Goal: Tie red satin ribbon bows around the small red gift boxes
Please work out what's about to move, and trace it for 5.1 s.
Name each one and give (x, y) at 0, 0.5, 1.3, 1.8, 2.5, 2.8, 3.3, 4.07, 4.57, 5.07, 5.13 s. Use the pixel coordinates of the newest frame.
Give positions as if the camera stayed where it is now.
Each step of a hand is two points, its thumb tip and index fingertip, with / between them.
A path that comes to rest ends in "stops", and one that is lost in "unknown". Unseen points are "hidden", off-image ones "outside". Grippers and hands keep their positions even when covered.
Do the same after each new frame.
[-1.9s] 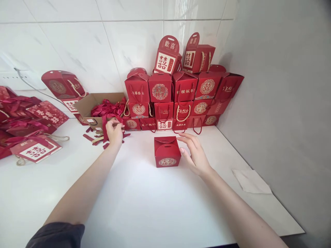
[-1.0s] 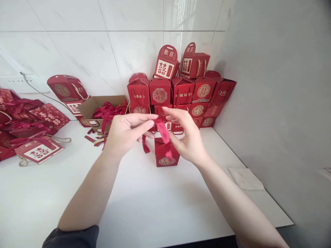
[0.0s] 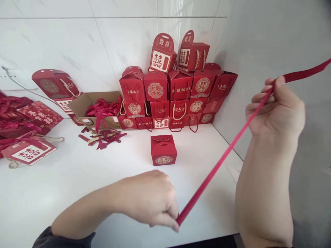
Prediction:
small red gift box: (163, 150) (163, 150) (163, 151) (164, 152) (163, 152) (161, 153) (163, 153) (163, 160) stops
red satin ribbon: (228, 152) (197, 166) (177, 173) (174, 176) (174, 177) (171, 163) (182, 164) (176, 166) stops
left hand: (183, 232)/(160, 232) (156, 133)/(156, 137) (159, 140)/(160, 141) (166, 144)/(166, 146) (163, 146)/(167, 145) (159, 128)/(162, 125) (156, 141)/(161, 136) (159, 142)/(164, 139) (160, 137)/(159, 141) unknown
right hand: (277, 77)/(266, 82) (190, 120)/(188, 132) (170, 156)/(169, 172) (165, 161)/(167, 178) (165, 159)/(170, 175) (172, 150)/(173, 156) (173, 133)/(170, 135) (167, 140)/(162, 142) (166, 141)/(160, 142) (180, 134)/(179, 140) (181, 137)/(180, 145)

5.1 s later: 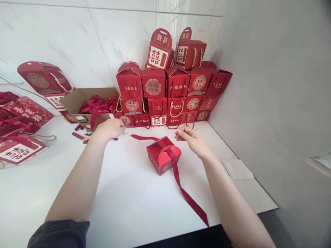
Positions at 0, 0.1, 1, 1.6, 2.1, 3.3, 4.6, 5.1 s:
red satin ribbon: (174, 164) (174, 164) (173, 147) (170, 138) (170, 137) (167, 134) (160, 123) (160, 125)
right hand: (178, 131)/(177, 136) (179, 133)/(178, 142) (182, 149)/(178, 148) (204, 121)/(205, 120) (204, 95)/(213, 84) (176, 102)/(179, 115) (171, 106)/(170, 117) (176, 102)/(172, 114)

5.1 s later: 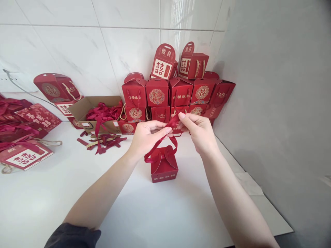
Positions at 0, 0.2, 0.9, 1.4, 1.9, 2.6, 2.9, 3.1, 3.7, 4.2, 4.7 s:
small red gift box: (164, 165) (164, 165) (164, 165) (164, 165) (164, 165) (164, 165) (164, 165) (164, 165) (167, 170) (173, 174) (175, 173)
red satin ribbon: (163, 136) (164, 138) (170, 134) (167, 131) (166, 138) (165, 137) (165, 139) (174, 130) (190, 131) (190, 136) (179, 139)
left hand: (173, 129)/(172, 128) (173, 128)/(174, 128) (176, 137)/(176, 141) (174, 130)/(174, 135) (176, 131)/(175, 133) (172, 125)/(174, 127) (175, 130)/(176, 133) (174, 137)/(174, 139) (167, 169)/(171, 162) (174, 171)/(178, 170) (177, 168)/(179, 168)
right hand: (180, 114)/(176, 126) (176, 117)/(173, 127) (179, 122)/(178, 128) (190, 109)/(180, 118) (176, 122)/(178, 125) (173, 125)/(173, 127) (176, 120)/(181, 129) (187, 112)/(189, 122) (215, 105)/(209, 116) (205, 103)/(209, 117) (186, 109)/(185, 113)

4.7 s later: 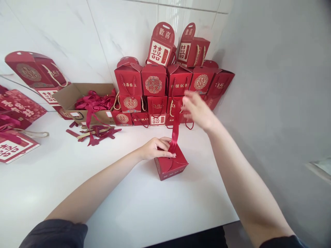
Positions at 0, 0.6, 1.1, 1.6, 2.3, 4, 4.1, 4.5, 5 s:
small red gift box: (171, 163) (172, 162) (172, 161) (173, 161) (172, 161) (175, 155) (174, 156) (169, 163) (167, 160)
red satin ribbon: (176, 130) (172, 144) (173, 145) (172, 145) (178, 144) (131, 179) (137, 174) (158, 155) (158, 152)
right hand: (184, 98)/(182, 103) (181, 148)/(174, 144) (179, 151)/(175, 150) (172, 149)/(165, 142) (192, 138)/(191, 137) (135, 175)/(134, 164) (156, 152)/(153, 148) (175, 142)/(173, 149) (175, 150)/(184, 150)

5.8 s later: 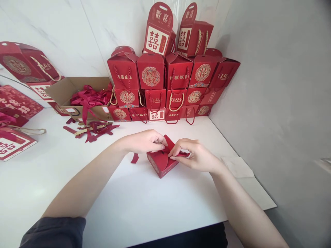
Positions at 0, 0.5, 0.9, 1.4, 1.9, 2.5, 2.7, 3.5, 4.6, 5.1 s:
small red gift box: (163, 158) (165, 157) (167, 156) stops
red satin ribbon: (168, 152) (168, 150) (171, 154) (171, 155) (170, 154) (170, 154) (169, 154) (169, 153) (169, 149) (178, 141)
left hand: (163, 149)/(168, 154) (166, 151)/(169, 152) (167, 145)/(170, 146) (169, 145)/(169, 146) stops
right hand: (175, 157)/(175, 159) (175, 151)/(175, 151) (174, 145)/(168, 144) (176, 145)/(173, 144) (176, 144)/(170, 143) (178, 143)/(174, 143) (180, 142)/(174, 138) (179, 144)/(173, 135) (178, 147)/(174, 133) (209, 137)/(202, 132)

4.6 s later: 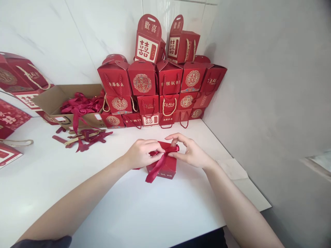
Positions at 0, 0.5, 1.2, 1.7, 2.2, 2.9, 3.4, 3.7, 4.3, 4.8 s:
small red gift box: (163, 162) (163, 162) (162, 159) (161, 158) (162, 156) (162, 157) (161, 159) (158, 155) (157, 156) (158, 161)
red satin ribbon: (163, 156) (173, 147) (165, 151) (162, 152) (161, 151) (161, 150) (162, 154) (158, 150) (157, 149) (160, 156)
left hand: (162, 152)/(162, 154) (162, 152)/(162, 155) (163, 153)/(161, 149) (155, 154)/(145, 151) (152, 170)/(160, 144) (153, 146)/(145, 150) (151, 157)/(143, 160) (151, 150)/(145, 152) (150, 144)/(140, 148) (147, 153)/(142, 156)
right hand: (172, 153)/(167, 140) (203, 142)/(195, 136) (171, 149)/(179, 156) (175, 149)/(183, 156) (172, 144)/(169, 144) (174, 143)/(180, 155) (172, 150)/(179, 158) (168, 170)/(169, 155) (172, 144)/(177, 152) (174, 154)/(180, 164)

